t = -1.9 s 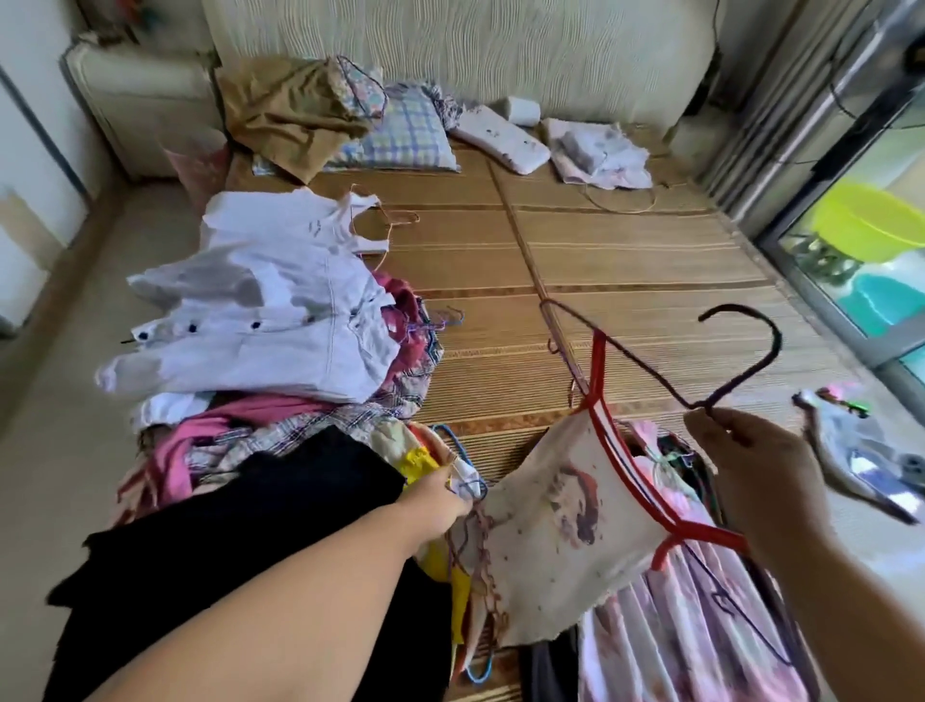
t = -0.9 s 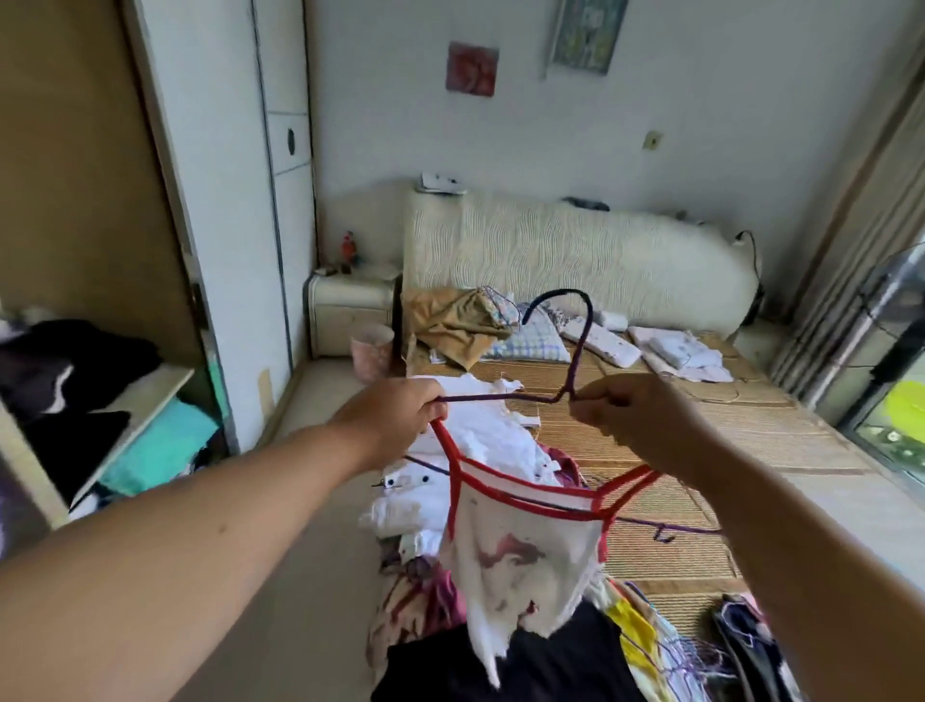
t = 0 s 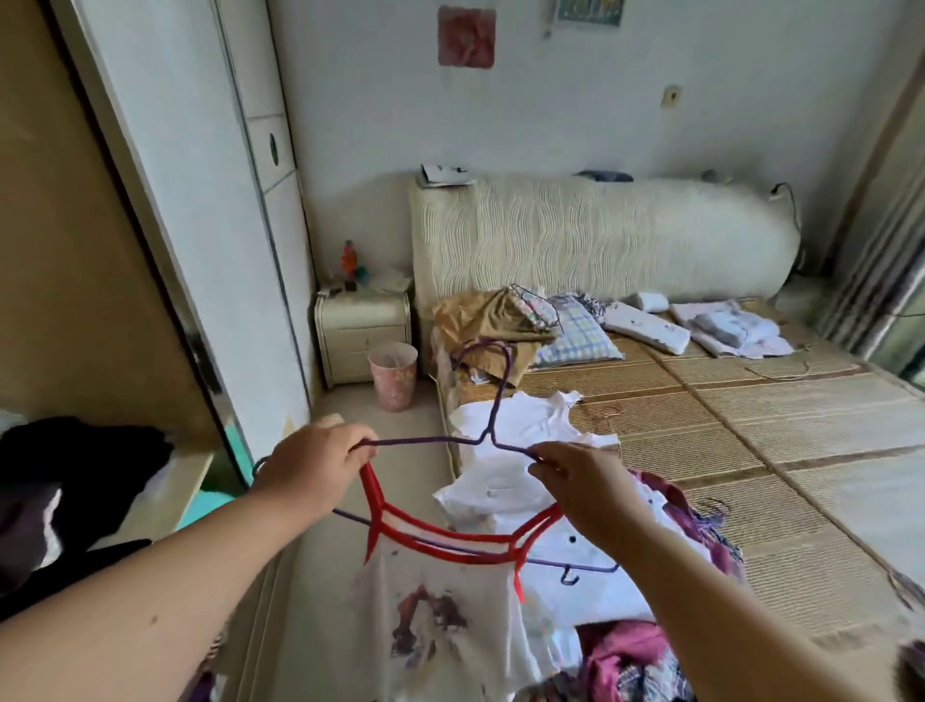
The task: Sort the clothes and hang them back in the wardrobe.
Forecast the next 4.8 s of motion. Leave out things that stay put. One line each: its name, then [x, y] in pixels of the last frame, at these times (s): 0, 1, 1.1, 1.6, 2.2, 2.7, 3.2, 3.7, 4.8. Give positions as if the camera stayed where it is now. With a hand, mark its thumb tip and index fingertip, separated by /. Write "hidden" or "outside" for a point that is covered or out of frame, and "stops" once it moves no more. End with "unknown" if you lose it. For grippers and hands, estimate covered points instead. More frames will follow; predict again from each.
white camisole with red straps on hanger: [441, 601] [438, 354] [452, 357] [513, 365] [543, 437] [593, 435] stops
left hand: [373, 442]/[378, 443] [449, 295]/[449, 299] [466, 299]/[466, 304] [541, 313]/[538, 318] [581, 386]/[575, 390] [579, 390]/[593, 389] [584, 362]/[614, 370] [569, 522]/[628, 545] outside
right hand: [531, 466]/[525, 449] [489, 335]/[489, 335] [503, 337]/[504, 337] [575, 339]/[578, 344] [612, 418]/[615, 416] [596, 407]/[618, 403] [579, 381]/[615, 384] [547, 537]/[610, 566] outside

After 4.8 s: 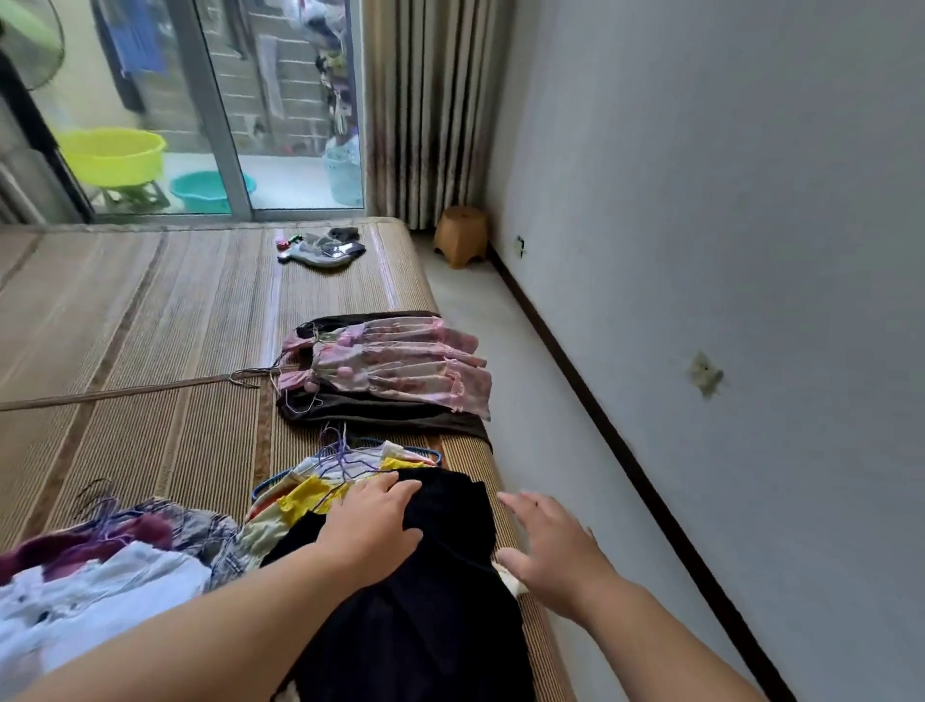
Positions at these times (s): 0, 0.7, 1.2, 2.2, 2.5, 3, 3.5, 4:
black T-shirt on hanger: [412, 608] [412, 608] [395, 598] [453, 519] [545, 437] [706, 355] [638, 338] [516, 267]
left hand: [424, 524]/[420, 469] [374, 525]/[352, 501] [315, 530]/[292, 514] [359, 450]/[368, 452] [483, 375]/[482, 374] [674, 292]/[669, 287] [599, 267]/[591, 266] [484, 223]/[479, 229]
right hand: [496, 542]/[496, 482] [449, 485]/[432, 452] [414, 475]/[419, 465] [529, 396]/[516, 402] [644, 344]/[630, 349] [799, 266]/[783, 265] [695, 223]/[682, 228] [550, 167]/[540, 172]

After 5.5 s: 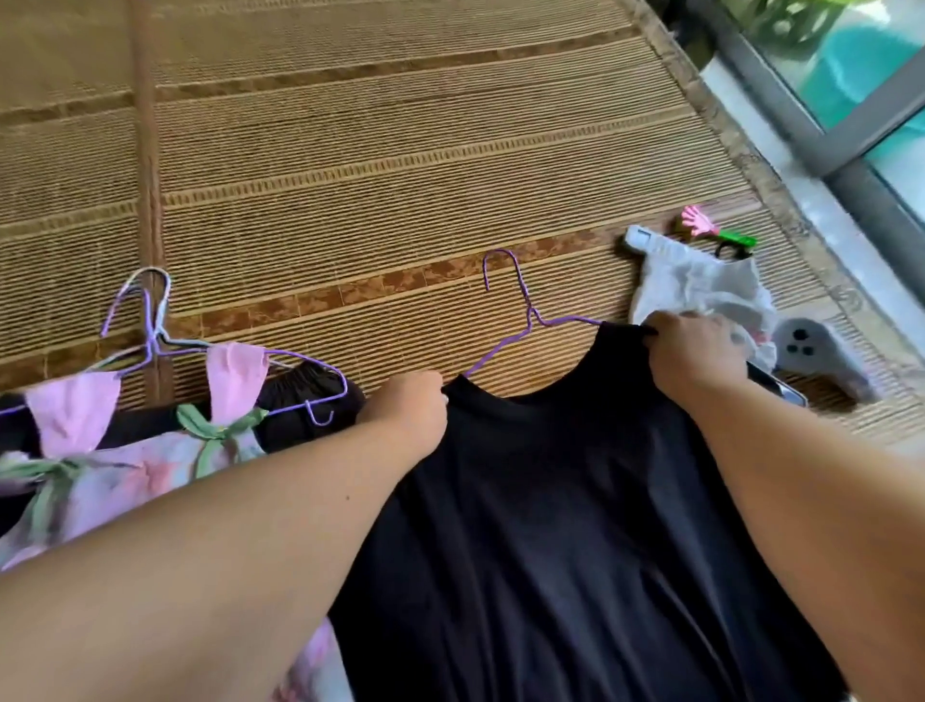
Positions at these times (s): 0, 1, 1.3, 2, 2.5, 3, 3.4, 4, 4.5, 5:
black T-shirt on hanger: [578, 543] [578, 465] stops

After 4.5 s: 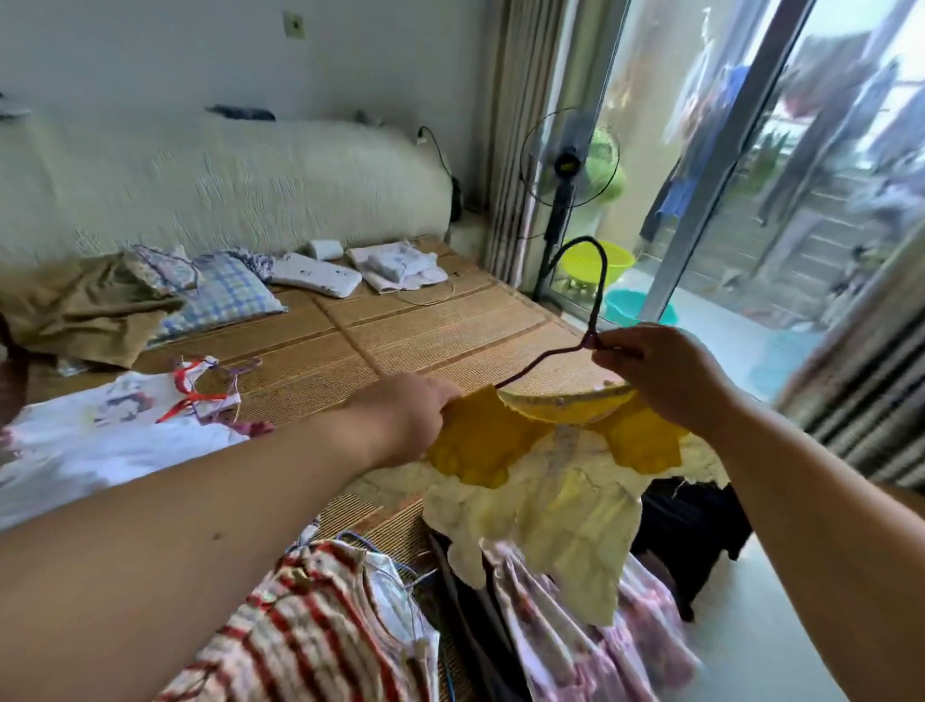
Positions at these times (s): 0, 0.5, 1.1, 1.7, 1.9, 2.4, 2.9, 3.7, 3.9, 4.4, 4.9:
pale green dress with yellow collar on hanger: [542, 492] [678, 514] [549, 536] [549, 567] stops
red and white striped shirt on hanger: [303, 637] [303, 637] [303, 637] [303, 637] [303, 637] [303, 637] [303, 637] outside outside outside outside
plain white top on hanger: [397, 608] [397, 608] [397, 608] [397, 608] [397, 608] [397, 608] [397, 608] [383, 637] [382, 635] [366, 681] [362, 675]
left hand: [440, 401]/[458, 411] [572, 466]/[594, 447] [475, 495]/[479, 483] [467, 521]/[455, 499] [447, 530]/[432, 501] [313, 658]/[312, 606] [335, 692]/[327, 663] [309, 622]/[320, 615] [296, 627]/[308, 618] [350, 602]/[342, 615] [332, 624]/[338, 626]
right hand: [591, 356]/[579, 338] [634, 372]/[629, 369] [506, 443]/[505, 445] [469, 487]/[482, 466] [462, 484]/[471, 463] [376, 617]/[396, 573] [414, 628]/[410, 627] [408, 611]/[401, 599] [414, 609]/[407, 598] [341, 653]/[316, 631] [419, 630]/[431, 597]

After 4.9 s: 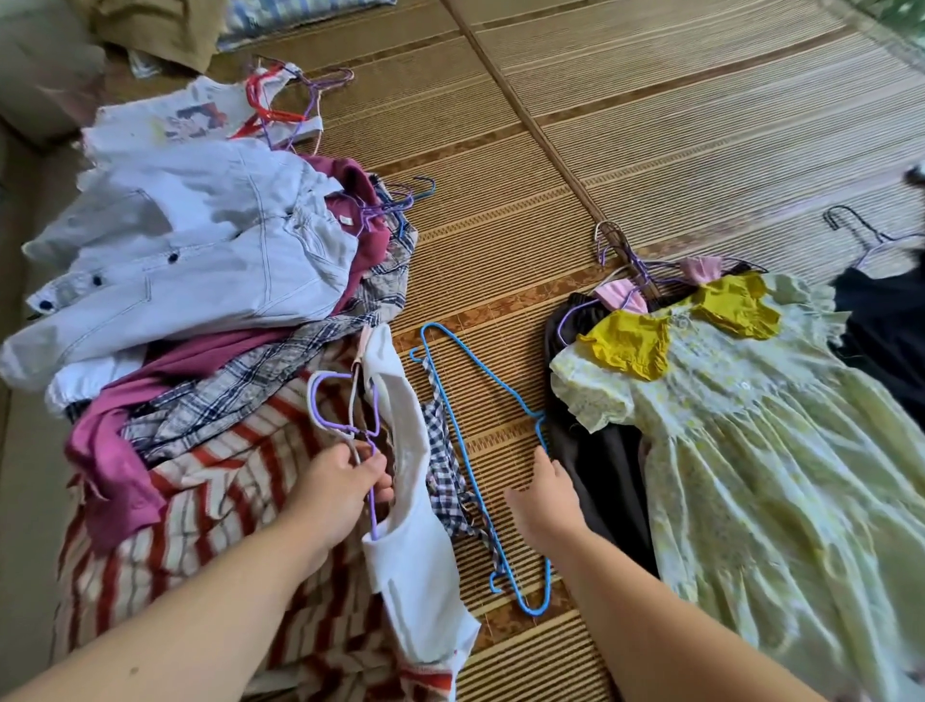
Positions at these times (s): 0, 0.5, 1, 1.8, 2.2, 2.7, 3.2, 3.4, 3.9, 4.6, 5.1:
red and white striped shirt on hanger: [231, 543] [238, 540] [231, 547] [168, 501] outside [246, 457] [278, 465] [301, 490] [333, 430] stops
plain white top on hanger: [412, 536] [418, 533] [398, 537] [34, 524] outside outside [480, 518] [516, 501] [546, 450] stops
checkered camisole on blue hanger: [445, 470] [445, 470] [396, 480] hidden hidden hidden [909, 592] [897, 456] outside hidden hidden
left hand: [378, 454]/[383, 462] [375, 477]/[374, 473] [327, 511]/[324, 501] outside unknown
right hand: [510, 483]/[537, 442] [520, 484]/[542, 427] [447, 426]/[445, 456] unknown

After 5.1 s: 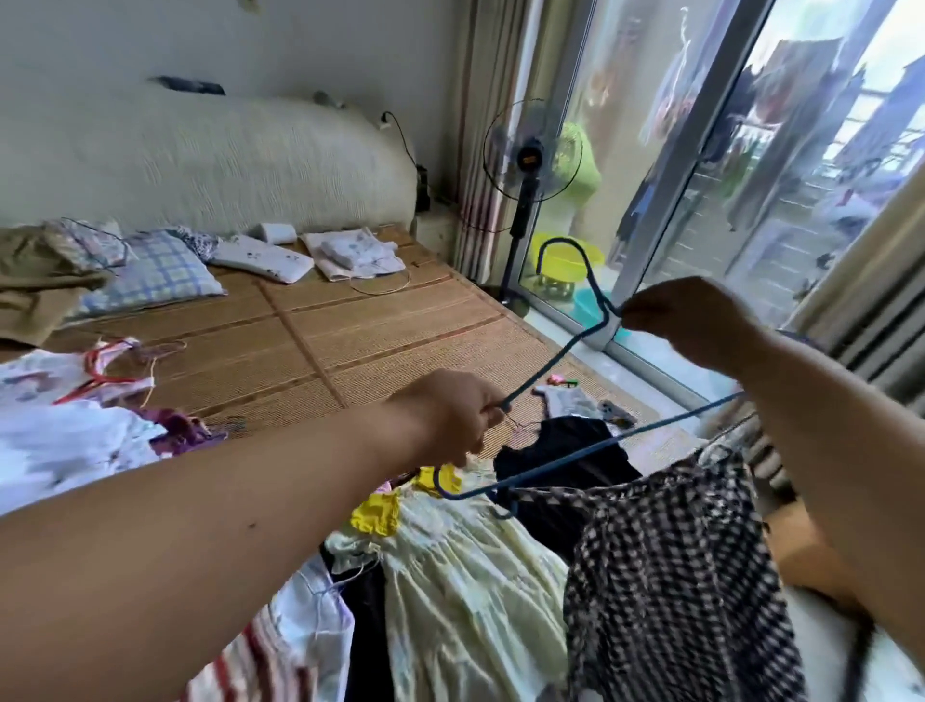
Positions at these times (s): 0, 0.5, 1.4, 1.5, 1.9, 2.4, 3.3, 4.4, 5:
black T-shirt on hanger: [564, 478] [564, 478] [564, 478] [564, 478] [564, 478] [564, 478] [594, 466] outside outside
checkered camisole on blue hanger: [679, 593] [466, 556] [449, 538] [449, 538] [449, 538] [449, 538] [449, 538] [449, 538] hidden
left hand: [502, 408]/[507, 417] [372, 483]/[408, 445] [409, 490]/[385, 472] [424, 485]/[405, 465] [489, 466]/[483, 449] [521, 461]/[503, 447] [549, 424]/[546, 421] outside unknown
right hand: [619, 321]/[615, 312] [450, 430]/[448, 432] [412, 466]/[406, 446] [431, 465]/[425, 443] [514, 446]/[515, 422] [559, 429]/[548, 412] [594, 392]/[586, 391] [355, 509]/[313, 500] outside

